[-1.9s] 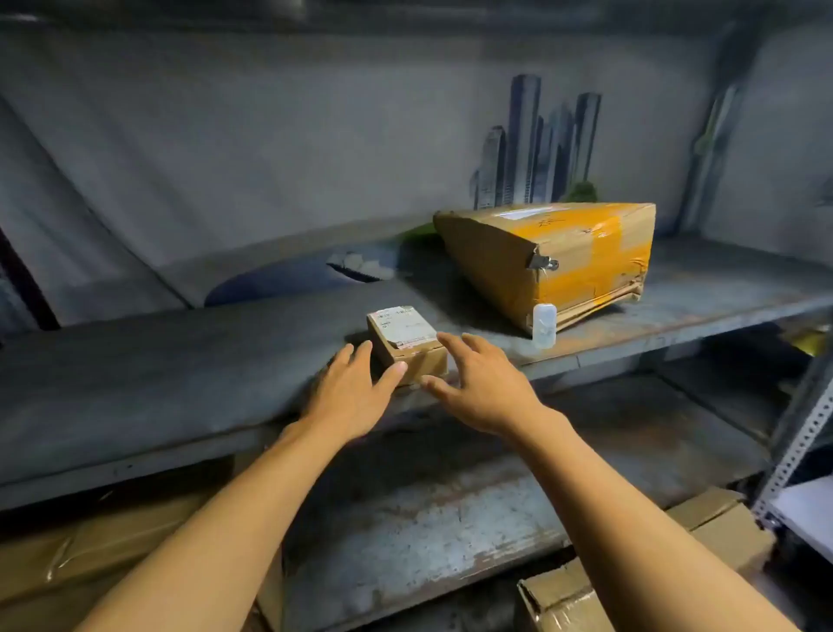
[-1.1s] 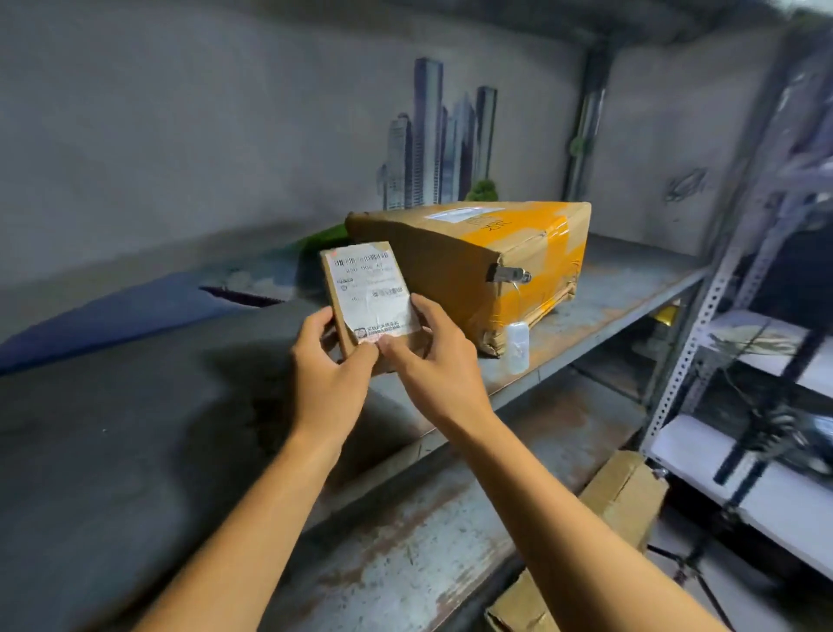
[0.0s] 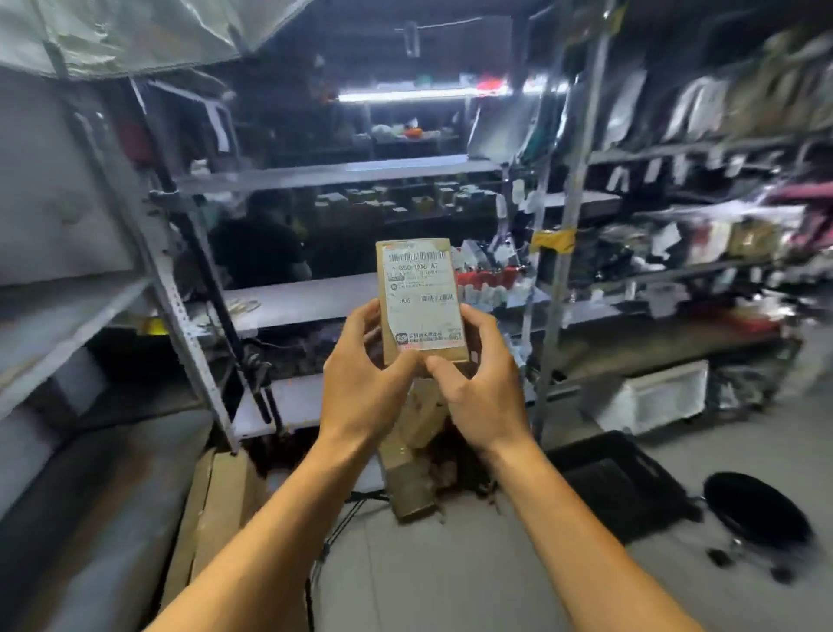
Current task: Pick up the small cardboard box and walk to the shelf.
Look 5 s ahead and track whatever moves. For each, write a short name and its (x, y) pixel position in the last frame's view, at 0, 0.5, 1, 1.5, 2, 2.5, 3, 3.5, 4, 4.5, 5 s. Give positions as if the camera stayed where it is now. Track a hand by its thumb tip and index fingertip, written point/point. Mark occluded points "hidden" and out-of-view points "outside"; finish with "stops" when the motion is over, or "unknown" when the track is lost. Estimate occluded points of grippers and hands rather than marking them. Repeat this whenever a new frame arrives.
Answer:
small cardboard box with white label: (422, 300) (824, 370) outside outside outside outside outside outside outside outside (787, 260)
left hand: (423, 345)/(395, 297) (814, 420)/(779, 353) (807, 415)/(803, 349) outside outside outside outside outside outside outside/(828, 249) (816, 263)/(779, 257)
right hand: (422, 351)/(447, 307) (813, 435)/outside (813, 428)/outside outside outside outside outside outside outside outside (794, 275)/(777, 265)

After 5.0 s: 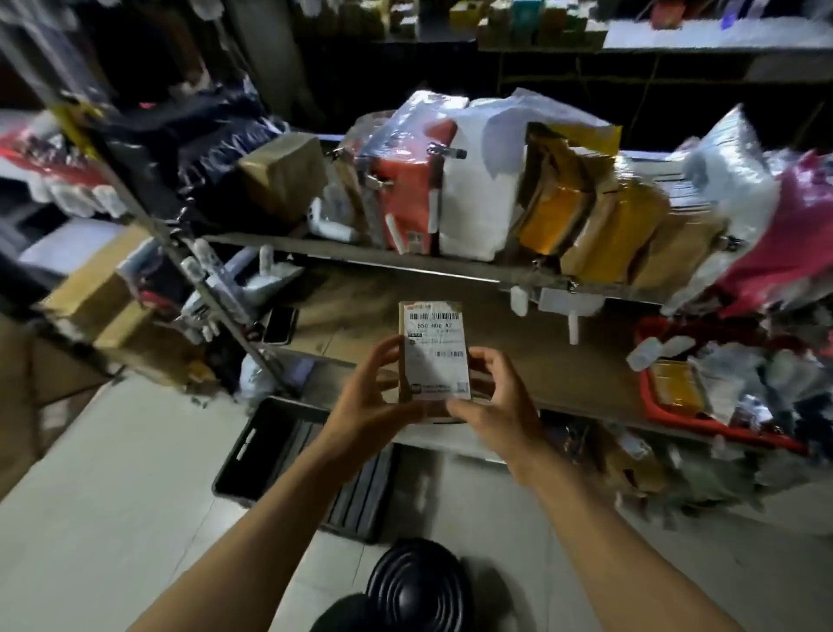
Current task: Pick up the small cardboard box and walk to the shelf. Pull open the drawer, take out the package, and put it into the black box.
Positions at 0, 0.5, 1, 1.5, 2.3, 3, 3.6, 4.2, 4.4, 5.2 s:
small cardboard box with white label: (433, 353) (296, 350) (316, 371) (344, 400) (364, 406) (361, 385) (369, 388) (362, 393) stops
left hand: (444, 406)/(419, 336) (271, 382)/(250, 334) (299, 394)/(280, 362) (345, 421)/(327, 401) (362, 428)/(350, 411) (349, 403)/(346, 388) (355, 401)/(354, 385) (351, 392)/(353, 381) (343, 409)/(348, 389) (411, 456)/(421, 436)
right hand: (441, 399)/(462, 352) (270, 380)/(295, 340) (303, 394)/(314, 359) (341, 421)/(346, 396) (362, 436)/(365, 404) (355, 402)/(365, 384) (367, 403)/(368, 392) (356, 411)/(357, 394) (353, 427)/(349, 406) (438, 478)/(439, 453)

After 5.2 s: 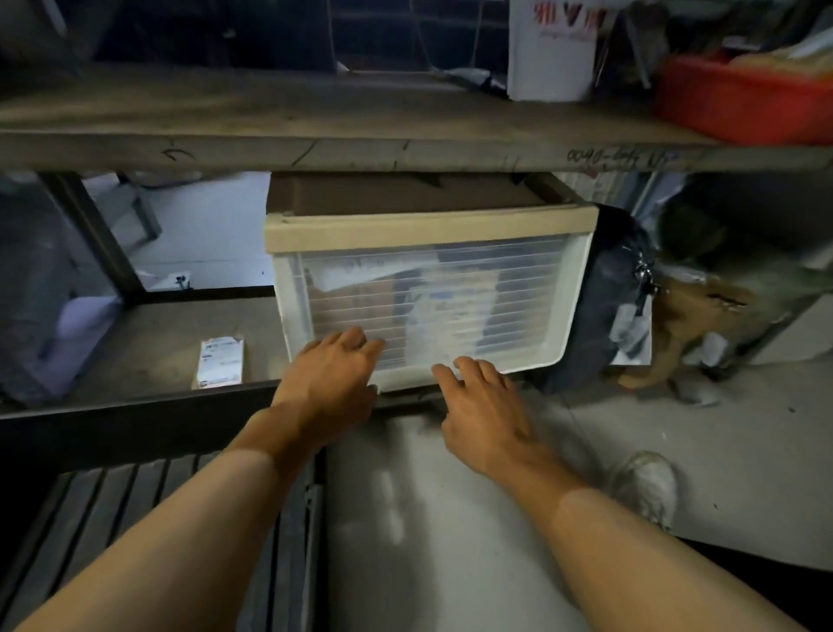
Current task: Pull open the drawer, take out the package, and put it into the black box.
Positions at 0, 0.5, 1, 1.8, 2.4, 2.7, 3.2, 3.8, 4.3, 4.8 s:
translucent ribbed drawer door: (436, 310) (436, 310) (436, 310) (467, 318) (470, 296) (456, 292) (448, 271) (413, 252) (435, 255) (435, 255)
left hand: (379, 382)/(388, 332) (386, 385)/(391, 363) (384, 392)/(389, 377) (402, 407)/(414, 358) (405, 369)/(404, 349) (377, 361)/(391, 335) (393, 321)/(401, 297) (361, 308)/(376, 239) (347, 332)/(365, 271) (353, 341)/(356, 302)
right hand: (454, 412)/(435, 363) (444, 405)/(429, 377) (448, 368)/(435, 367) (474, 408)/(467, 369) (491, 367)/(478, 338) (459, 359)/(455, 326) (468, 313)/(461, 291) (431, 270)/(425, 210) (439, 284)/(428, 228) (405, 313)/(380, 259)

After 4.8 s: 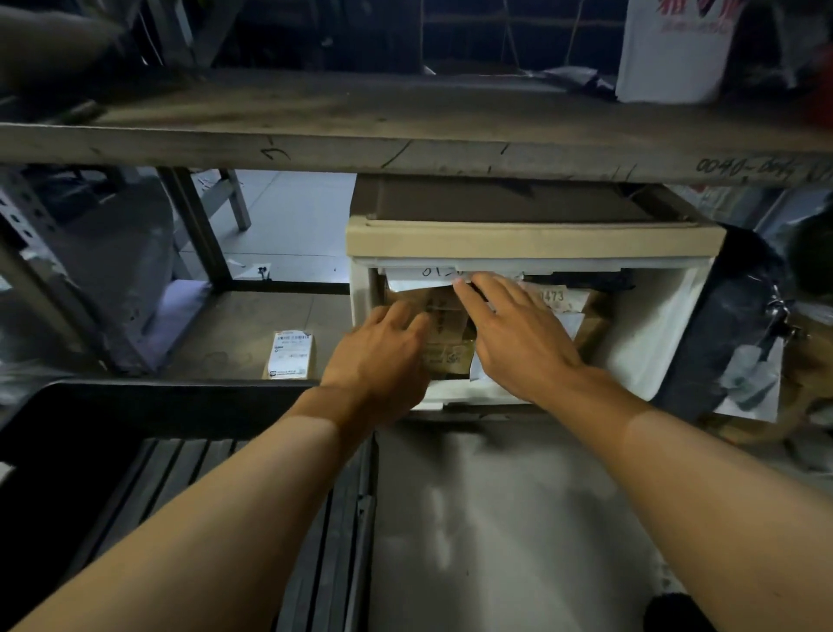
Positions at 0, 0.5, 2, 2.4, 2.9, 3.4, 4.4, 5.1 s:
pale blue mailer with handwritten numbers: (427, 278) (419, 284) (323, 434) (309, 435) (277, 440) (312, 436) (317, 475) (259, 510)
left hand: (425, 355)/(431, 313) (392, 356)/(395, 316) (276, 466)/(281, 440) (255, 466)/(227, 450) (292, 432)/(303, 429) (275, 434)/(283, 430) (287, 460)/(298, 458) (178, 486)/(188, 481)
right hand: (482, 330)/(461, 270) (484, 324)/(459, 285) (377, 461)/(368, 434) (353, 460)/(345, 436) (311, 498)/(282, 421) (351, 447)/(353, 429) (378, 468)/(387, 444) (310, 457)/(292, 449)

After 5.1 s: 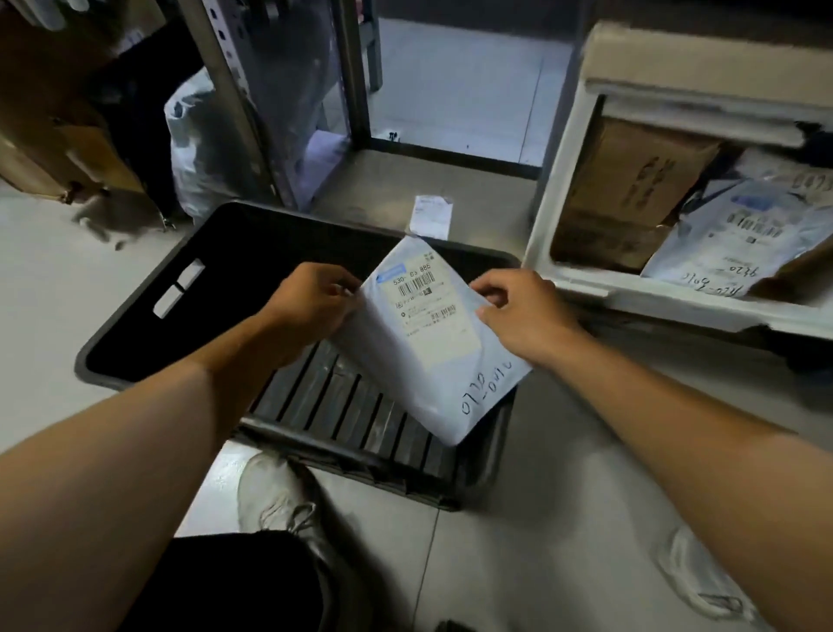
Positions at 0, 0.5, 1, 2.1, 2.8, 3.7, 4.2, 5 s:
pale blue mailer with handwritten numbers: (429, 339) (407, 409) (402, 428) (427, 428) stops
white bubble mailer: (700, 124) (700, 124) (700, 124) (700, 124) (700, 123) (683, 258) (565, 273) (576, 208)
left hand: (359, 300)/(369, 297) (340, 402)/(342, 406) (360, 426)/(346, 419) (647, 223)/(645, 170) (637, 222)/(678, 155) (597, 282)/(615, 264) (507, 312)/(512, 275) (608, 221)/(577, 217)
right hand: (480, 305)/(462, 293) (441, 371)/(420, 372) (429, 424)/(433, 405) (697, 221)/(729, 161) (751, 134)/(753, 122) (768, 322)/(711, 292) (616, 320)/(609, 286) (586, 274)/(582, 231)

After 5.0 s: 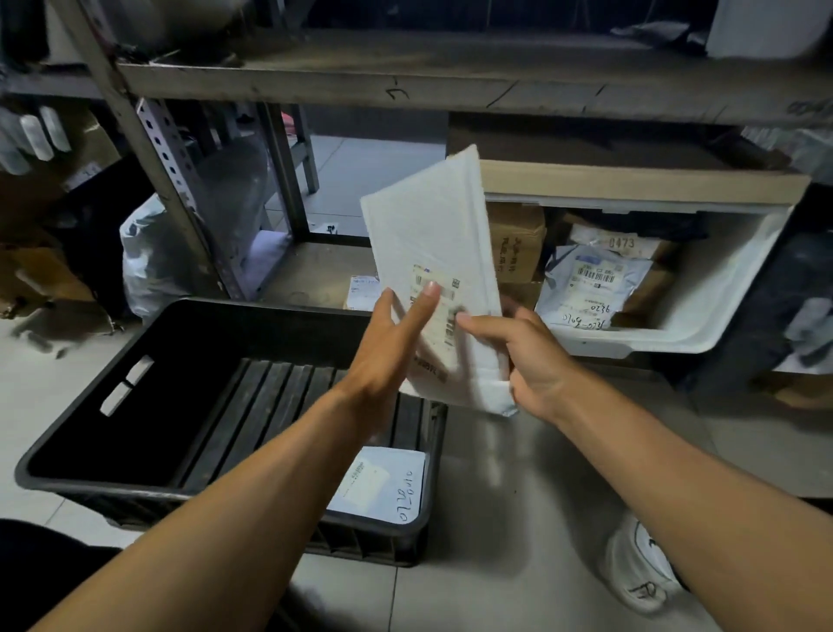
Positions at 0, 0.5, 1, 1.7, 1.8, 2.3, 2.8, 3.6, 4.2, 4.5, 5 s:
white bubble mailer: (439, 280) (436, 305) (440, 311) (429, 321) (427, 321) (385, 352) (333, 427) (345, 481) (377, 482) stops
left hand: (447, 287)/(441, 286) (415, 282)/(432, 297) (393, 298)/(395, 304) (434, 316)/(438, 310) (423, 331)/(426, 319) (321, 322)/(308, 311) (252, 438)/(251, 435) (304, 512)/(287, 519) (416, 382)/(423, 318) (479, 330)/(486, 273) (549, 307)/(559, 273)
right hand: (450, 324)/(448, 295) (456, 333)/(482, 308) (463, 334)/(470, 316) (472, 338)/(479, 290) (480, 346)/(498, 300) (451, 362)/(442, 328) (380, 404)/(366, 384) (372, 494)/(381, 474) (460, 360)/(455, 310) (556, 327)/(557, 273) (620, 289)/(631, 254)

